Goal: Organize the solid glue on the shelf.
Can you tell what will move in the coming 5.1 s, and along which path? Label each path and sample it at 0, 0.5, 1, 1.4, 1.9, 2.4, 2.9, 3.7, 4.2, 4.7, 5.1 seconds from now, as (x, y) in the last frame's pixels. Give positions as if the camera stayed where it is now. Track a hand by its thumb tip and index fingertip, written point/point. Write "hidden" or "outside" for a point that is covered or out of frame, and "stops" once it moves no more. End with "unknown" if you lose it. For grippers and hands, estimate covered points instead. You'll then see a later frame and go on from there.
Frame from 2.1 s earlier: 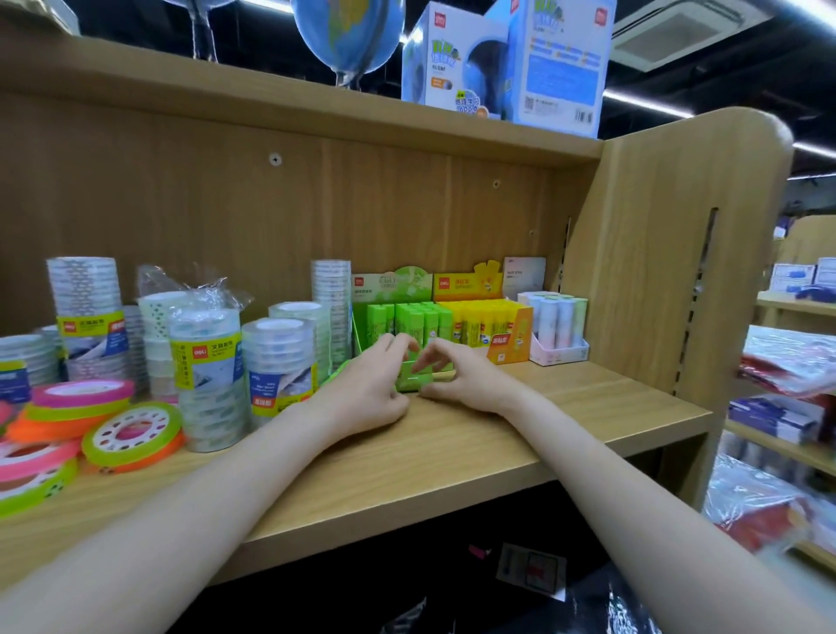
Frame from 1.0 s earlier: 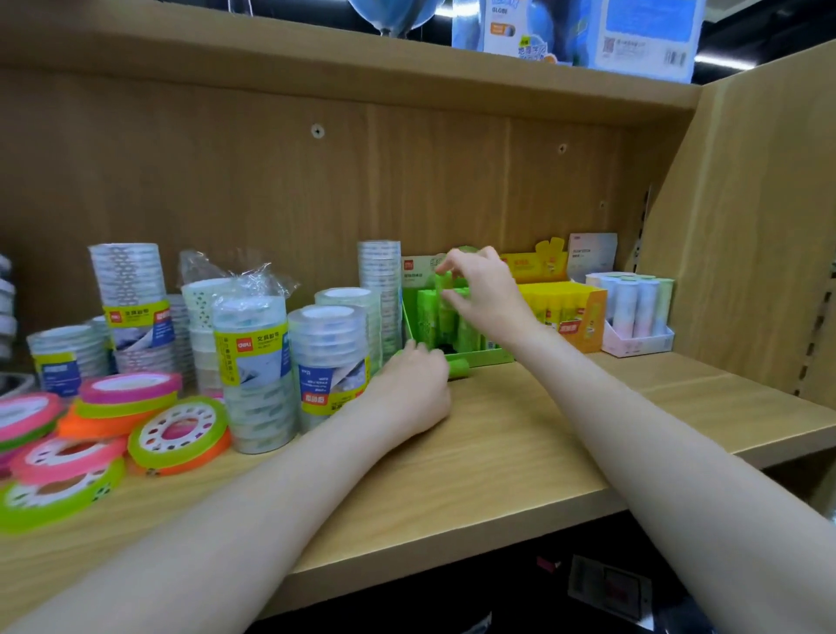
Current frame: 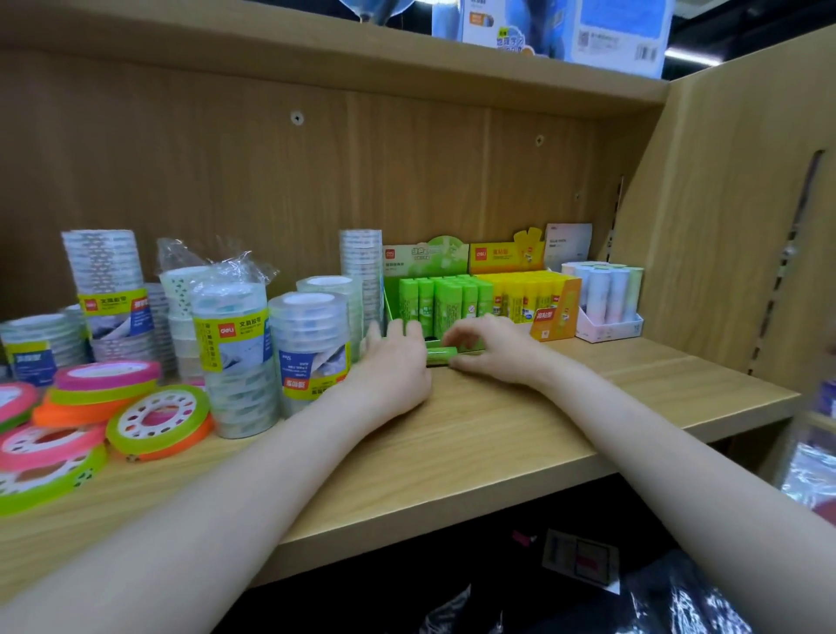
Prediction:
green glue stick: (440, 354) (492, 325) (477, 315) (440, 292) (448, 306) (450, 310) (450, 310) hidden hidden hidden hidden
green glue stick: hidden hidden (434, 368) (435, 366) (434, 366) (452, 358) (480, 297) (472, 299) (452, 309) stops
yellow glue stick: hidden hidden hidden hidden hidden hidden hidden (426, 375) (422, 371) (441, 378) (471, 376)
left hand: (420, 361)/(413, 335) (427, 361)/(422, 336) (431, 369)/(420, 352) (433, 365)/(418, 354) (428, 363)/(409, 362) (411, 351)/(414, 331) (423, 363)/(420, 351) (409, 366)/(423, 361) (406, 371)/(416, 355) (413, 371)/(427, 344) (438, 372)/(449, 349)
right hand: (449, 355)/(441, 344) (484, 301)/(477, 288) (465, 324)/(481, 295) (436, 285)/(437, 257) (431, 290)/(435, 281) (455, 365)/(453, 349) (484, 303)/(501, 302) (467, 303)/(473, 258) (431, 299)/(427, 278) (439, 375)/(432, 362) (480, 392)/(477, 371)

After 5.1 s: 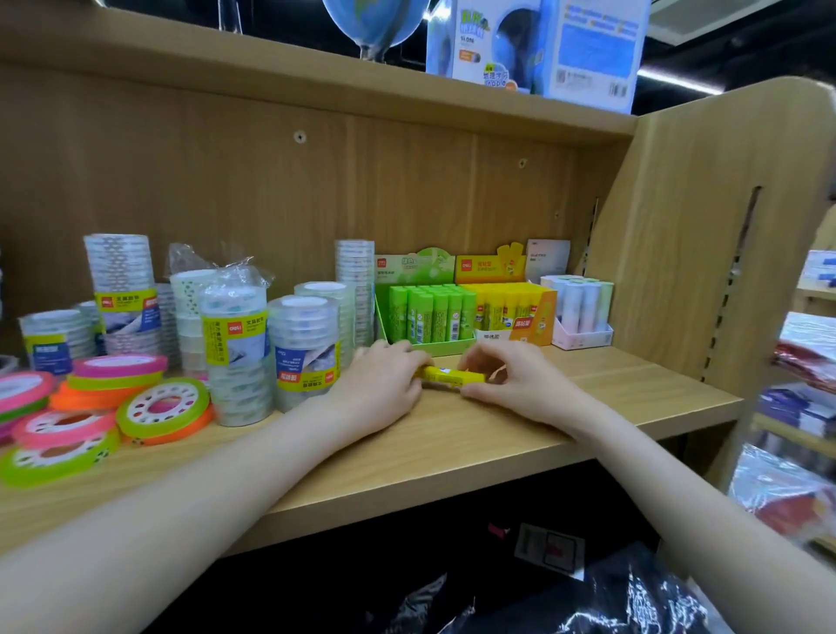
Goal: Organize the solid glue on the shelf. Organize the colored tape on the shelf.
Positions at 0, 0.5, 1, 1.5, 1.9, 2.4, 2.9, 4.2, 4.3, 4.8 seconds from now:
yellow glue stick: (452, 376) (491, 307) (493, 309) hidden hidden hidden hidden hidden hidden hidden
wide clear tape pack with blue and yellow label: (304, 352) (304, 352) (304, 352) (304, 352) (304, 352) (349, 356) (406, 348) stops
greenish clear tape stack: (328, 319) (328, 319) (328, 319) (328, 319) (328, 319) (328, 319) (330, 327) (357, 332) (365, 334) (378, 342)
wrapped clear tape pack with yellow label: (238, 353) (238, 353) (238, 353) (238, 353) (240, 352) (243, 351) (237, 346) (239, 351) (250, 352) (311, 342)
left hand: (422, 371)/(433, 352) (422, 362)/(425, 331) (416, 363)/(415, 344) (416, 361)/(419, 335) (281, 357)/(292, 310) (258, 385)/(253, 285) (254, 380)/(241, 276) (259, 383)/(253, 284) (264, 383)/(260, 284) (262, 341)/(263, 260)
right hand: (459, 390)/(456, 371) (480, 297)/(484, 287) (495, 309)/(484, 281) (519, 335)/(525, 282) (397, 367)/(406, 283) (325, 376)/(357, 297) (346, 313)/(335, 277) (343, 313)/(366, 293) (359, 314)/(378, 294) (305, 317)/(304, 266)

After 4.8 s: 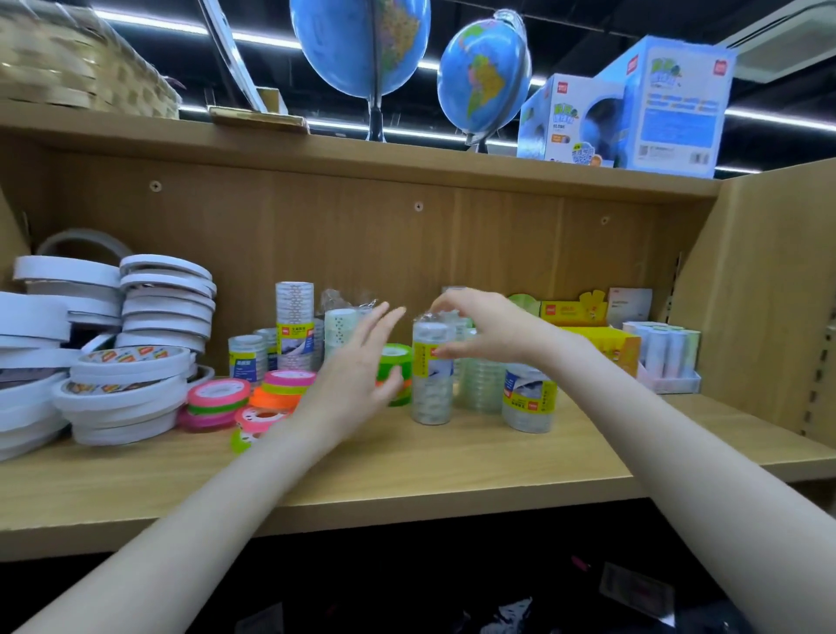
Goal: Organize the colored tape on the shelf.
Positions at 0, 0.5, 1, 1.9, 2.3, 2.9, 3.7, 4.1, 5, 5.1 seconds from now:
wrapped clear tape pack with yellow label: (434, 370) (434, 371) (439, 254) (384, 340) stops
tall narrow tape pack with yellow label: (295, 332) (295, 332) (296, 329) (299, 316) (300, 272) (422, 276) (416, 331) stops
yellow-green tape roll: (325, 411) (325, 411) (325, 411) (325, 411) (325, 411) (325, 411) (325, 411) (325, 411) (339, 416) (355, 423)
orange tape roll: (328, 430) (328, 430) (328, 430) (328, 430) (328, 430) (328, 430) (328, 430) (328, 430) (329, 434) (344, 441)
pink, yellow and orange stack of tape rolls: (285, 390) (285, 390) (285, 390) (285, 390) (285, 390) (285, 390) (285, 390) (285, 390) (292, 394) (303, 397)
left hand: (400, 367)/(405, 305) (310, 366)/(308, 329) (325, 329)/(305, 279) (313, 326)/(283, 256) (319, 287)/(270, 210) (332, 336)/(334, 292) (309, 325)/(324, 302) (303, 340)/(317, 323) (313, 402)/(294, 377) (320, 409)/(301, 380)
right hand: (432, 350)/(429, 310) (416, 357)/(417, 309) (430, 242)/(439, 204) (375, 330)/(380, 309) (345, 294)/(333, 226) (418, 264)/(418, 226) (419, 308)/(410, 271) (367, 386)/(372, 341) (318, 441)/(324, 415) (335, 449)/(337, 421)

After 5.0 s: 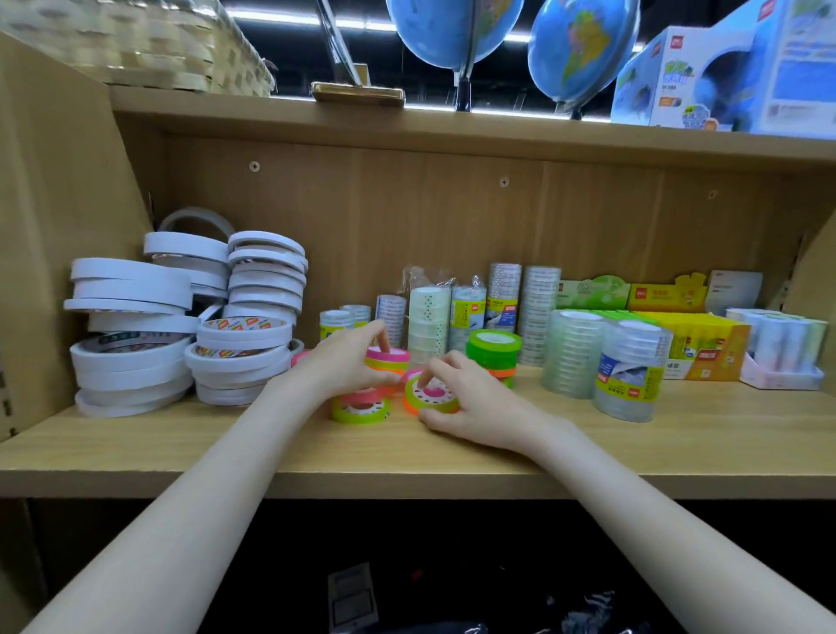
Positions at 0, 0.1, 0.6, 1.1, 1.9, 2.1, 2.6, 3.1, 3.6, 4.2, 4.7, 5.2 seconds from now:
yellow-green tape roll: (434, 391) (450, 399) (484, 381) (471, 391) (450, 406) (468, 377) (453, 369) (432, 380) (478, 392) (428, 332) (499, 314) (491, 332)
orange tape roll: (423, 408) (440, 416) (462, 393) (462, 419) (493, 432) (493, 432) hidden hidden hidden hidden hidden hidden
pink, yellow and orange stack of tape rolls: (385, 367) (397, 371) (390, 321) (370, 386) (390, 377) (394, 374) (368, 366) (370, 389) (415, 370) (404, 380) (420, 383) (439, 374)
yellow-green tape roll: (361, 410) (361, 410) (361, 410) (361, 410) (361, 410) (361, 410) (361, 410) (361, 410) (432, 400) (435, 398) stops
orange tape roll: hidden hidden (411, 392) (411, 392) (411, 392) (411, 392) (411, 392) (426, 401) (478, 414) (422, 354) (435, 354) (448, 345)
purple-pink tape roll: hidden hidden (435, 399) (435, 399) (437, 424) (457, 395) hidden hidden hidden hidden hidden (493, 347)
left hand: (404, 377)/(385, 351) (411, 384)/(393, 355) (410, 339)/(381, 316) (392, 417)/(370, 373) (409, 398)/(380, 369) (422, 393)/(384, 364) (392, 385)/(358, 358) (392, 413)/(365, 366) (438, 394)/(402, 358) (433, 389)/(394, 321) (455, 352)/(432, 331) (441, 309)/(432, 325)
right hand: (413, 414)/(417, 389) (431, 423)/(431, 396) (453, 394)/(462, 381) (446, 420)/(459, 394) (431, 421)/(447, 409) (450, 394)/(467, 379) (429, 391)/(445, 373) (421, 402)/(425, 381) (454, 420)/(477, 390) (405, 343)/(418, 335) (478, 322)/(493, 312) (468, 334)/(476, 335)

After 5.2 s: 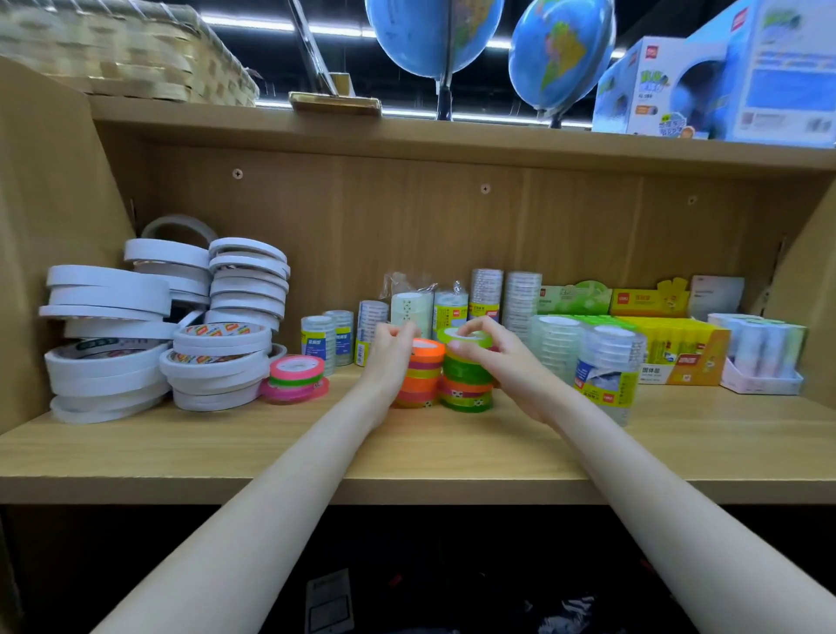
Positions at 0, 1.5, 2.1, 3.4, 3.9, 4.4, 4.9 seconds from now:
green and pink stack of tape rolls: (295, 386) (369, 398) (418, 335) stops
bright pink tape roll: (297, 367) (367, 381) (415, 319) (464, 290) (468, 328) stops
left hand: (418, 314)/(411, 330) (390, 401)/(358, 365) (440, 335)/(406, 300) (408, 316)/(396, 301) (419, 328)/(406, 316) (440, 376)/(415, 331) (434, 395)/(411, 334)
right hand: (443, 339)/(452, 340) (447, 348)/(451, 335) (472, 317)/(474, 301) (477, 294)/(473, 293) (461, 325)/(478, 299) (450, 352)/(478, 302) (458, 400)/(485, 311)

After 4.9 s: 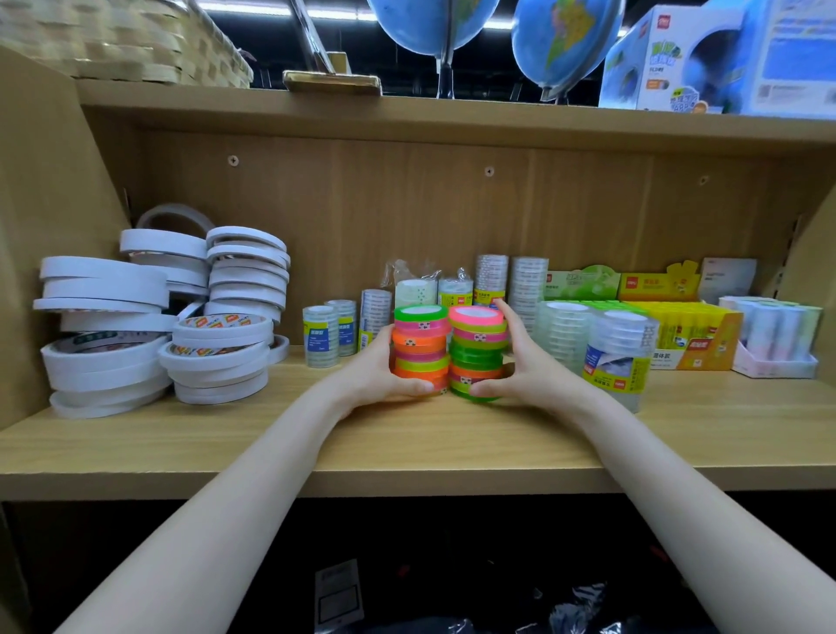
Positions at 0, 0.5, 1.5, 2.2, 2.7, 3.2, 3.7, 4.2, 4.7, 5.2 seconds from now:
wide clear tape pack with blue and yellow label: (618, 358) (618, 358) (618, 358) (618, 358) (618, 358) (618, 358) (612, 356) (536, 344) (519, 344) (518, 336)
greenish clear tape stack: (563, 340) (563, 340) (563, 340) (563, 340) (563, 340) (563, 340) (563, 340) (496, 325) (473, 323) (466, 325)
left hand: (441, 384)/(416, 323) (425, 388)/(414, 338) (451, 346)/(412, 300) (441, 385)/(411, 310) (440, 346)/(403, 297) (439, 347)/(397, 299) (434, 354)/(396, 301) (431, 363)/(407, 314) (425, 364)/(404, 317) (430, 370)/(410, 320)
right hand: (465, 389)/(491, 298) (471, 378)/(488, 314) (455, 353)/(489, 294) (457, 374)/(499, 293) (457, 341)/(475, 307) (562, 311)/(578, 276) (592, 365)/(586, 307) (525, 347)/(518, 300) (515, 349)/(494, 304) (502, 328)/(507, 293)

